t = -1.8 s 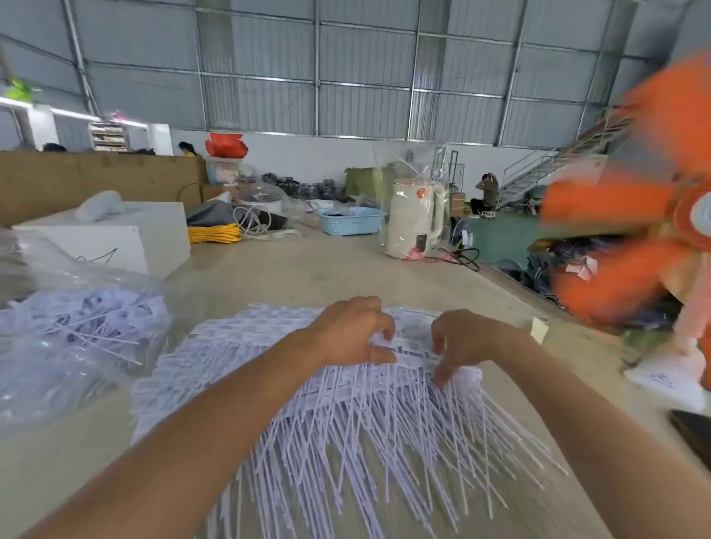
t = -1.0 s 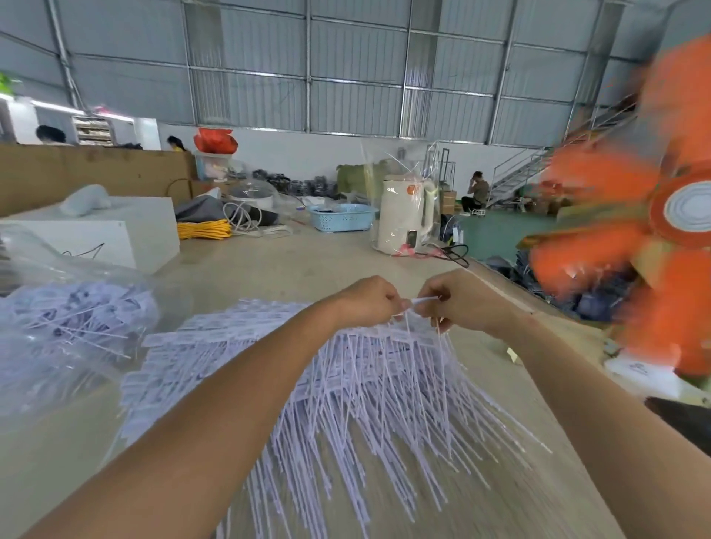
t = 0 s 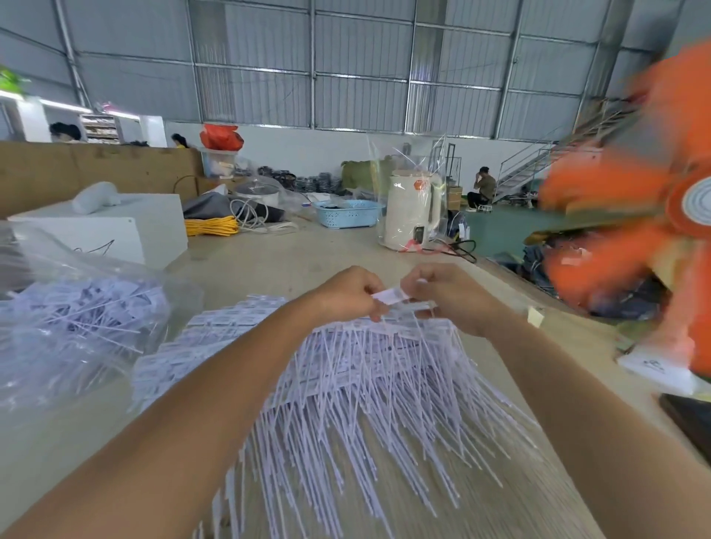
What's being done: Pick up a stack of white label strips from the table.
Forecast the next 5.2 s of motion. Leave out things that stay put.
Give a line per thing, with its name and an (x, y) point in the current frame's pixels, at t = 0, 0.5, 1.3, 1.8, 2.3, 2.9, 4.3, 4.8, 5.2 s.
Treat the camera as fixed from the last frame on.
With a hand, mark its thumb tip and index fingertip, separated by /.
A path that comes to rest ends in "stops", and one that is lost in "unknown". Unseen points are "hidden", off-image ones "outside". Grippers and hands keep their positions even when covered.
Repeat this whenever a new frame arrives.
bunch of white label strips: (391, 304) (381, 306) (362, 308) (374, 307) (365, 308) (361, 302) (347, 311) (339, 308) (352, 304)
left hand: (386, 308)/(386, 310) (386, 310)/(370, 315) (372, 293)/(362, 303) (364, 315)/(374, 304) (365, 308)/(351, 323) (356, 293)/(341, 300) (341, 304)/(328, 312) (326, 316)/(340, 318) (336, 317)/(339, 319)
right hand: (401, 285)/(406, 293) (383, 298)/(385, 302) (446, 239)/(444, 247) (380, 281)/(385, 291) (373, 299)/(369, 303) (383, 282)/(376, 279) (368, 307)/(359, 300) (393, 245)/(398, 243) (347, 298)/(351, 299)

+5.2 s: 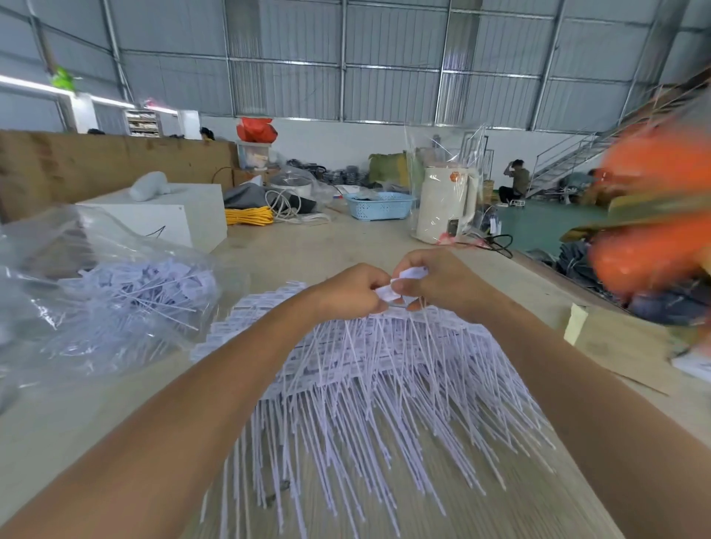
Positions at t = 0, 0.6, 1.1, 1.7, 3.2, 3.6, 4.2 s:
bunch of white label strips: (398, 291) (398, 291) (458, 259) (393, 290) (472, 204) (420, 239) (287, 264)
left hand: (381, 304)/(385, 306) (388, 292)/(371, 317) (382, 282)/(379, 298) (380, 305)/(377, 308) (396, 288)/(377, 295) (425, 275)/(422, 275) (280, 286)/(283, 273)
right hand: (393, 285)/(398, 286) (391, 301)/(398, 292) (440, 256)/(448, 254) (384, 295)/(390, 290) (450, 185)/(459, 167) (402, 213)/(409, 209) (258, 238)/(254, 241)

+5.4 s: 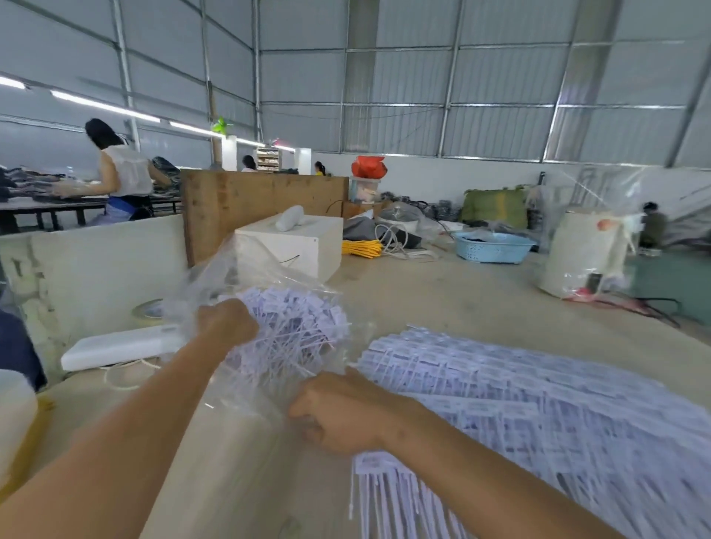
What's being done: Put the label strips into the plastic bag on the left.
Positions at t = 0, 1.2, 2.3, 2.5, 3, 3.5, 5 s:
bunch of white label strips: (444, 411) (561, 396) (575, 379) (573, 382) (563, 395) (558, 392) (562, 387)
left hand: (249, 323)/(236, 322) (560, 387)/(537, 366) (570, 375)/(552, 357) (570, 382)/(548, 358) (550, 366)/(528, 390) (551, 372)/(537, 391) (532, 363)/(527, 373)
right hand: (311, 421)/(299, 431) (588, 375)/(565, 369) (602, 335)/(574, 368) (566, 364)/(573, 386) (551, 381)/(551, 394) (601, 367)/(604, 382) (553, 364)/(545, 371)

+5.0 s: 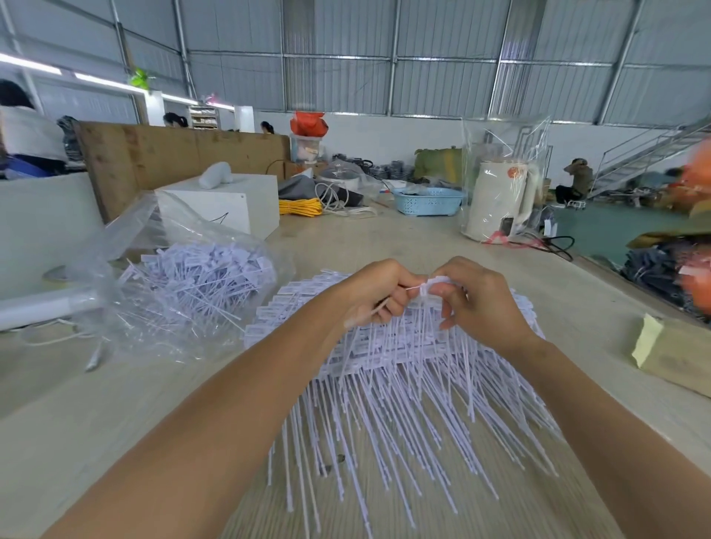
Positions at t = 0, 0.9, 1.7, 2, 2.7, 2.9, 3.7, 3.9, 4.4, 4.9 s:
bunch of white label strips: (431, 295) (434, 299) (430, 284) (485, 268) (443, 258) (446, 253) (404, 274) (394, 265) (243, 237) (157, 256)
left hand: (421, 284)/(412, 290) (428, 306)/(421, 296) (418, 268)/(406, 277) (418, 255)/(398, 268) (439, 261)/(441, 263) (441, 260)/(450, 263) (414, 264)/(417, 290) (397, 274)/(395, 296) (241, 248)/(244, 270) (170, 260)/(173, 265)
right hand: (436, 282)/(429, 288) (422, 286)/(428, 283) (434, 275)/(433, 279) (483, 244)/(483, 242) (439, 231)/(439, 237) (440, 225)/(441, 223) (404, 246)/(388, 234) (398, 239)/(385, 221) (268, 223)/(279, 215) (213, 322)/(205, 307)

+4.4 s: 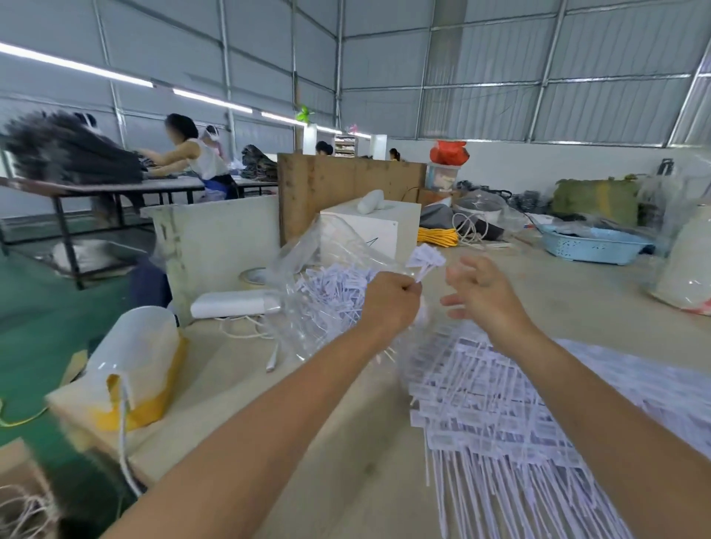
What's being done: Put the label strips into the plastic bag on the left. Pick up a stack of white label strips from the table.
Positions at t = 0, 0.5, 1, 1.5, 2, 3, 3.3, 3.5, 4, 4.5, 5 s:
bunch of white label strips: (418, 273) (327, 276) (321, 288) hidden hidden hidden hidden hidden hidden hidden hidden
bunch of white label strips: hidden hidden hidden (578, 378) (671, 401) (670, 410) (640, 414) (668, 426) outside outside outside
left hand: (413, 284)/(414, 308) (337, 282)/(337, 286) (343, 300)/(332, 289) (555, 340)/(546, 344) (632, 381)/(613, 365) (603, 402)/(549, 370) outside/(682, 388) outside outside outside outside
right hand: (446, 263)/(453, 254) (370, 351)/(362, 333) (376, 360)/(374, 355) (577, 377)/(563, 364) outside outside outside outside outside outside outside

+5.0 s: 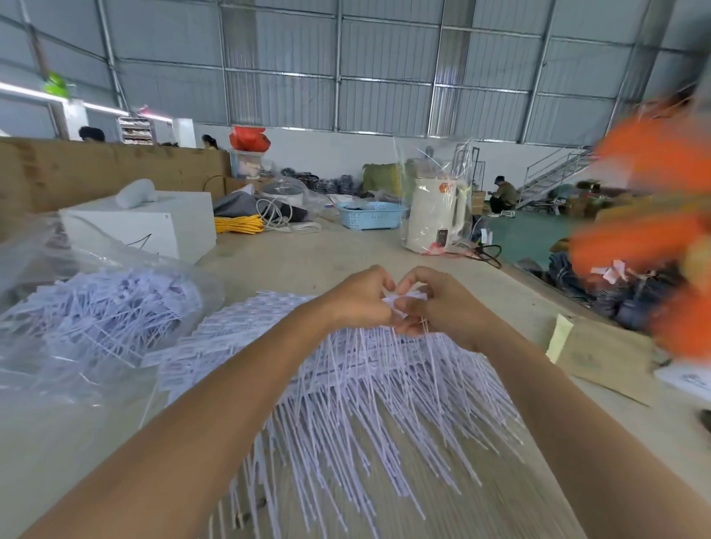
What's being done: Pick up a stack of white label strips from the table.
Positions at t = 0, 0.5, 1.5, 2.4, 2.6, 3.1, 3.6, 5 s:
bunch of white label strips: (398, 309) (396, 309) (387, 317) (371, 314) (370, 313) (367, 315) (363, 310) (367, 317)
left hand: (405, 318)/(395, 302) (391, 295)/(383, 309) (379, 323)/(385, 309) (366, 303)/(362, 322) (366, 305)/(357, 319) (350, 323)/(365, 316) (365, 318)/(349, 307) (347, 324)/(361, 310)
right hand: (397, 298)/(400, 298) (404, 301)/(405, 305) (389, 299)/(393, 310) (385, 312)/(378, 312) (389, 306)/(380, 307) (390, 281)/(390, 287) (365, 303)/(365, 297) (384, 298)/(384, 305)

